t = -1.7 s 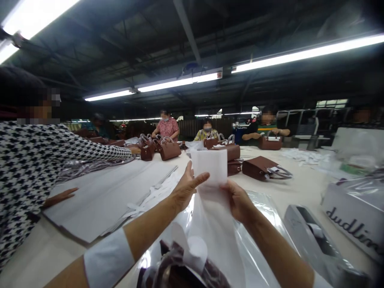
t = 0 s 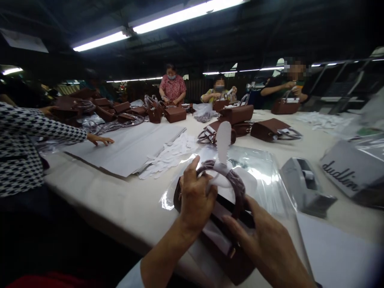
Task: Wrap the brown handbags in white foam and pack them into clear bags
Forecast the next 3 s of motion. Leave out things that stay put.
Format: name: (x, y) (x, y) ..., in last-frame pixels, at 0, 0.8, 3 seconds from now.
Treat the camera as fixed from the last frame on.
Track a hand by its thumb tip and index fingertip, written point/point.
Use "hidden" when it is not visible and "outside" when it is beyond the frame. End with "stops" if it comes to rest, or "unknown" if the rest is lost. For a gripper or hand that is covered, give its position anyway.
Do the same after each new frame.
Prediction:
brown handbag: (217, 226) (214, 226) (229, 233)
white foam sheet: (221, 189) hidden (234, 219)
right hand: (231, 220)/(238, 196) (239, 198)/(242, 185) (239, 269)/(237, 271)

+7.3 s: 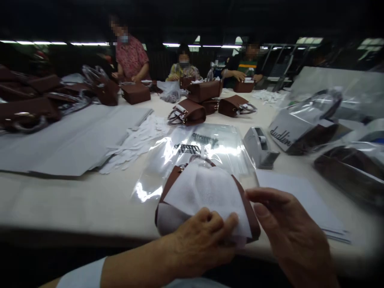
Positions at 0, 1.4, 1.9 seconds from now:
left hand: (230, 253)/(235, 247) (175, 199)/(173, 191) (173, 197)/(170, 185)
right hand: (257, 204)/(255, 192) (182, 217)/(171, 206) (183, 220)/(172, 207)

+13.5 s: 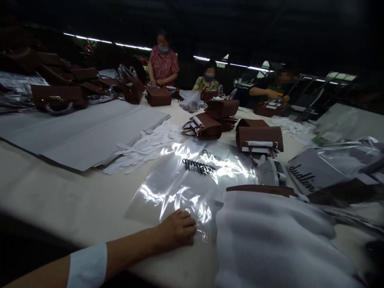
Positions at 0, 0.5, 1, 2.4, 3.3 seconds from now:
clear plastic bag with logo: (192, 188) (200, 180) (213, 180) (219, 182) (232, 176)
left hand: (195, 244)/(192, 235) (198, 182)/(195, 181) (213, 182)/(208, 181) (208, 182)/(207, 185) (215, 173)/(218, 174)

